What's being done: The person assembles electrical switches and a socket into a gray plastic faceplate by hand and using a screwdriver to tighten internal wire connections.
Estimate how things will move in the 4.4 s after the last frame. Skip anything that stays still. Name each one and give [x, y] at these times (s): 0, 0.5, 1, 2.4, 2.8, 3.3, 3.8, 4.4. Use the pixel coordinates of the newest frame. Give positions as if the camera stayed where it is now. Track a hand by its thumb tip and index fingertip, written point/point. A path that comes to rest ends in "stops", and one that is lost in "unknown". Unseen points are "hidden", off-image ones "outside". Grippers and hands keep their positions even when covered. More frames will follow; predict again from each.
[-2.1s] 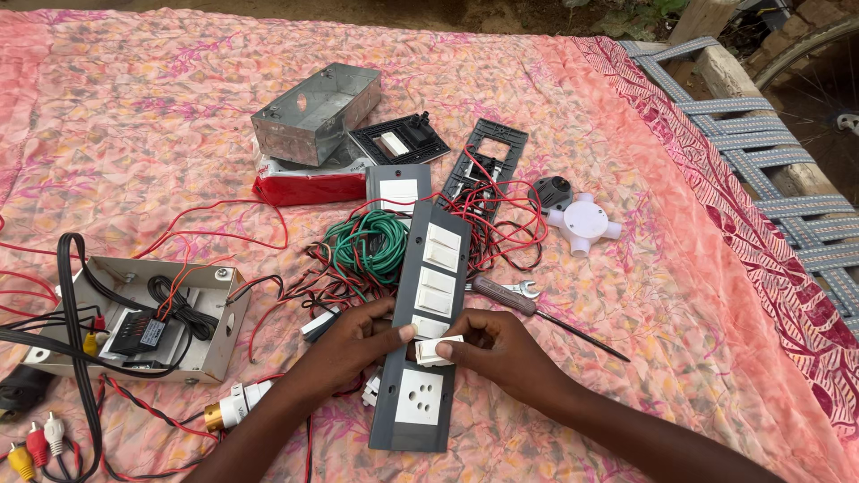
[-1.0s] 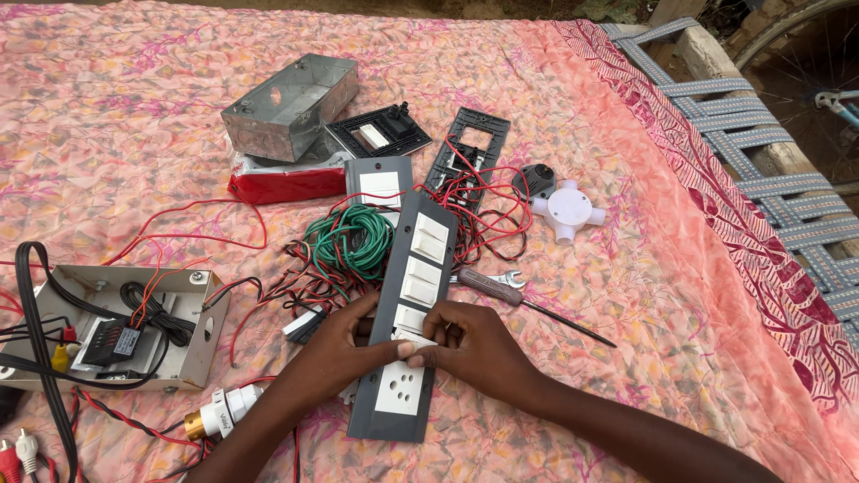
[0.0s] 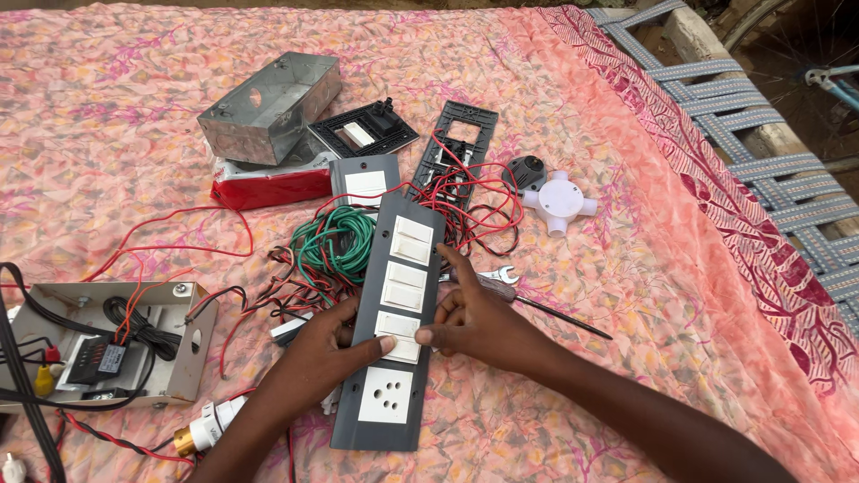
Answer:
white rocker switch module: [400, 349] [400, 358] [397, 366] [399, 361] [396, 358] [401, 362] [402, 369] [404, 372]
left hand: [392, 344]/[394, 305] [388, 354]/[396, 313] [383, 361]/[400, 322] [391, 356]/[400, 318] [386, 355]/[393, 320] [393, 363]/[403, 317] [390, 357]/[405, 321] [393, 372]/[399, 321]
right hand: [419, 338]/[444, 249] [422, 359]/[448, 379] [423, 371]/[402, 335] [413, 356]/[405, 308] [411, 354]/[405, 304] [413, 358]/[410, 307] [417, 356]/[411, 312] [416, 361]/[410, 315]

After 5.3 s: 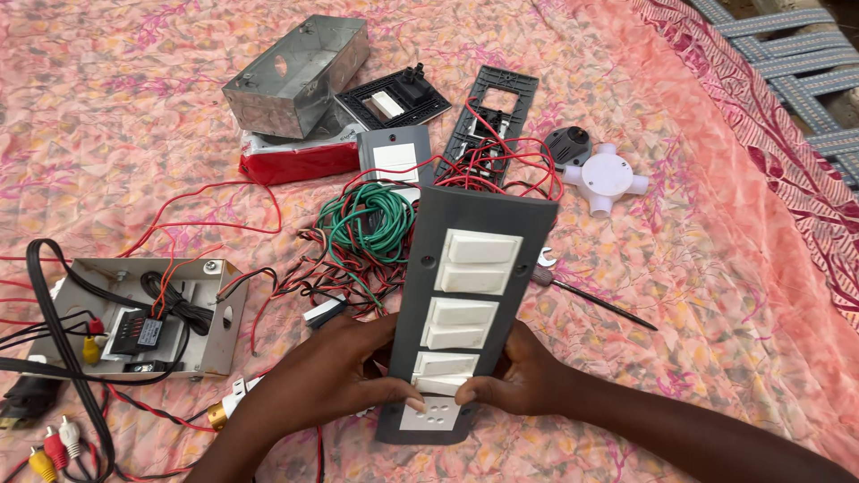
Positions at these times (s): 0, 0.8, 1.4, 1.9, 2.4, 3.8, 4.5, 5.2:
long gray switchboard faceplate: [456, 335] [465, 340] [446, 305] [442, 298] [441, 298] [426, 299] [425, 296] [433, 297]
white rocker switch module: [440, 385] [442, 380] [444, 356] [443, 350] [443, 350] [434, 350] [439, 340] [445, 339]
left hand: [415, 403]/[420, 341] [414, 390]/[397, 360] [432, 371]/[426, 301] [432, 351]/[426, 290] [429, 358]/[426, 297] [415, 334]/[424, 315] [432, 354]/[435, 328] [424, 326]/[432, 333]
right hand: [466, 398]/[451, 324] [463, 381]/[468, 317] [452, 356]/[455, 270] [470, 365]/[450, 264] [460, 351]/[452, 261] [463, 351]/[441, 269] [462, 335]/[443, 273] [464, 330]/[442, 271]

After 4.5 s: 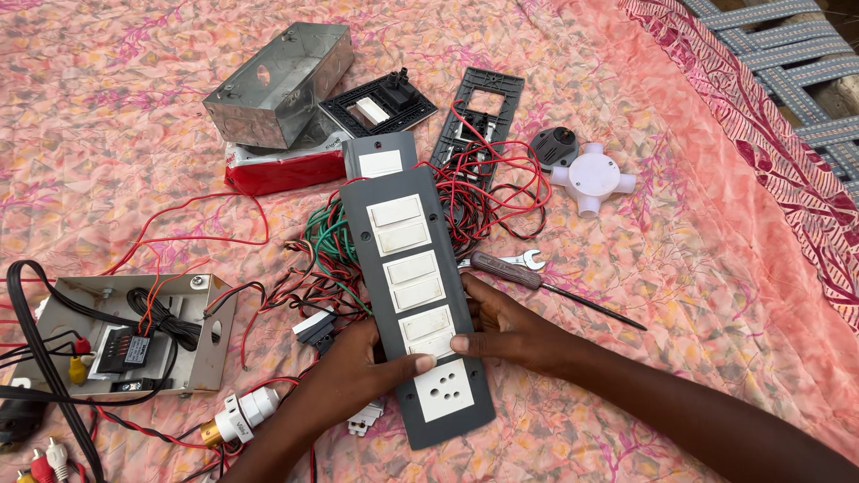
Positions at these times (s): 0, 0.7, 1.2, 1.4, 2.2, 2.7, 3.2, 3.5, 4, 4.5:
long gray switchboard faceplate: [417, 303] [425, 304] [428, 334] [448, 365] [469, 393] [473, 390] [513, 353] [491, 389] [489, 409] [488, 416]
white rocker switch module: [432, 347] [439, 347] [431, 377] [441, 418] [461, 451] [465, 449] [484, 385] [465, 454] [477, 473] [486, 472]
left hand: [425, 363]/[429, 335] [416, 334]/[426, 340] [404, 340]/[385, 365] [430, 370]/[395, 397] [448, 407]/[425, 411] [463, 428]/[419, 423] [438, 476]/[430, 361] [453, 473]/[440, 314] outside/[498, 354] outside/[506, 360]
right hand: [454, 343]/[436, 279] [456, 338]/[435, 278] [475, 304]/[479, 319] [490, 291]/[485, 223] [500, 297]/[474, 284] [496, 280]/[480, 277] [563, 236]/[558, 234] [536, 271]/[497, 224] [549, 246]/[471, 219] [532, 239]/[452, 245]

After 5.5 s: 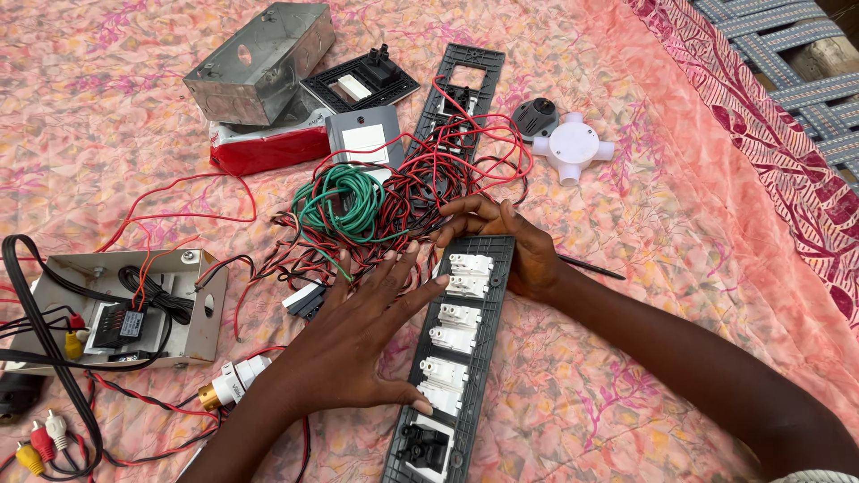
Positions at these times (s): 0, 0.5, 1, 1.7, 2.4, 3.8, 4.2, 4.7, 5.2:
long gray switchboard faceplate: [452, 356] [454, 338] [451, 339] [436, 327] [443, 325] [448, 286] [448, 289] [449, 290] [460, 286]
white rocker switch module: [440, 396] [432, 358] [428, 348] [408, 348] [413, 343] [418, 298] [416, 301] [421, 300] [431, 299]
left hand: [424, 407]/[438, 280] [416, 354]/[430, 278] [410, 345]/[411, 294] [388, 363]/[390, 299] [377, 339]/[386, 275] [422, 355]/[422, 282] [443, 337]/[418, 285] [449, 338]/[435, 292] [460, 336]/[430, 277]
right hand: [511, 198]/[443, 211] [521, 213]/[475, 233] [518, 198]/[480, 233] [498, 208]/[513, 233] [504, 330]/[489, 284] [500, 309]/[525, 253] [513, 313]/[517, 267] [495, 332]/[497, 288] [488, 323]/[484, 281]

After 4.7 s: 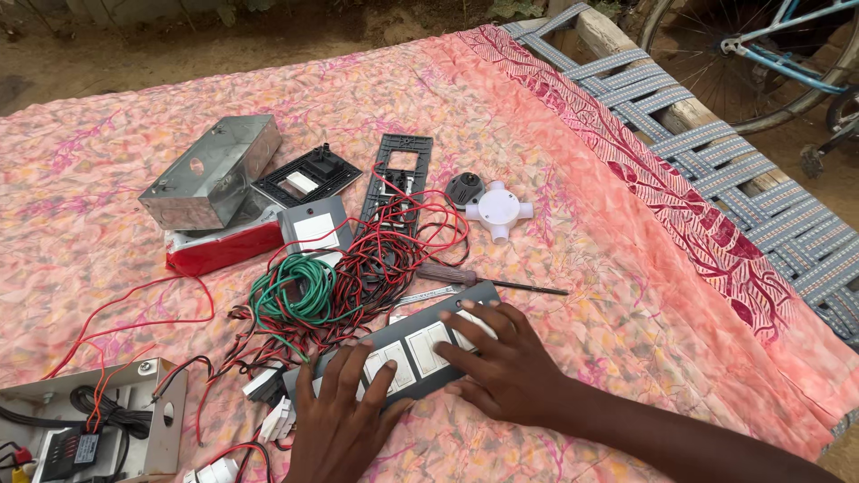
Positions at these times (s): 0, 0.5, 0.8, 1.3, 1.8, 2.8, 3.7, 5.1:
long gray switchboard faceplate: [403, 358] [414, 352] [411, 355] [413, 345] [408, 346] [409, 349] [191, 320] [103, 365]
white rocker switch module: [378, 373] [388, 369] [385, 372] [387, 362] [385, 365] [384, 367] [150, 351] [92, 381]
small gray faceplate with switch and socket: [317, 236] [317, 236] [317, 236] [317, 236] [317, 236] [317, 236] [317, 236] [320, 201]
left hand: [411, 404]/[390, 363] [419, 401]/[381, 350] [411, 405]/[377, 357] [400, 400]/[369, 366] [399, 406]/[378, 369] [407, 404]/[398, 362] [207, 377]/[193, 320] [254, 355]/[213, 312]
right hand: [453, 390]/[445, 349] [444, 383]/[433, 344] [449, 401]/[441, 373] [466, 378]/[467, 344] [469, 362]/[473, 322] [473, 353]/[464, 306] [476, 346]/[473, 294] [356, 190]/[356, 180]

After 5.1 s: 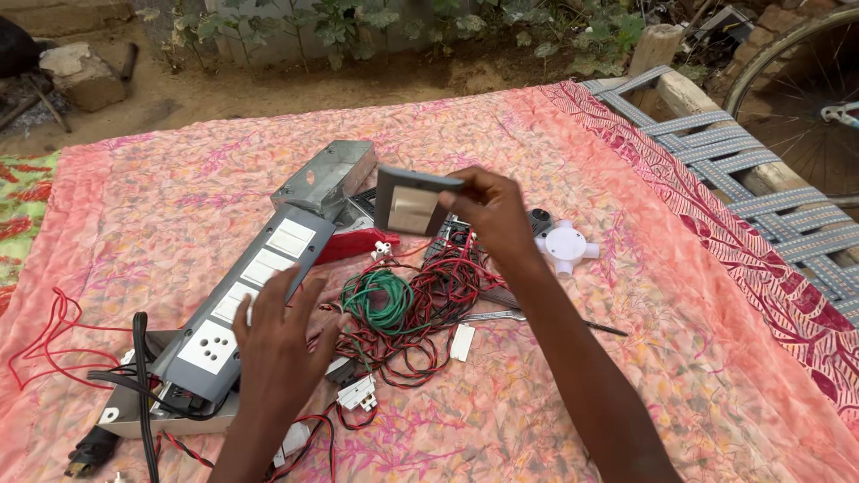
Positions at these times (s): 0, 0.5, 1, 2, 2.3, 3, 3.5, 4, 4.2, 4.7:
small gray faceplate with switch and socket: [415, 204] [339, 317] [378, 350] [359, 310] [347, 328] [349, 332] [311, 348] [364, 332] [397, 293] [411, 307]
white blank cover module: hidden [351, 395] [317, 402] [300, 326] [290, 349] [292, 362] [249, 316] [315, 346] [388, 371] [409, 412]
left hand: [341, 321]/[318, 279] [257, 383]/[301, 297] [310, 357]/[318, 333] [309, 336]/[301, 318] [290, 338]/[279, 305] [297, 345]/[260, 339] [256, 322]/[216, 320] [334, 359]/[336, 318] [378, 397]/[403, 350] [396, 439]/[395, 316]
right hand: [445, 199]/[446, 191] [411, 386]/[403, 411] [401, 354]/[408, 268] [420, 290]/[426, 274] [411, 309]/[421, 287] [412, 311]/[422, 287] [375, 373]/[382, 343] [423, 302]/[422, 281] [458, 254]/[452, 237] [479, 253]/[475, 247]

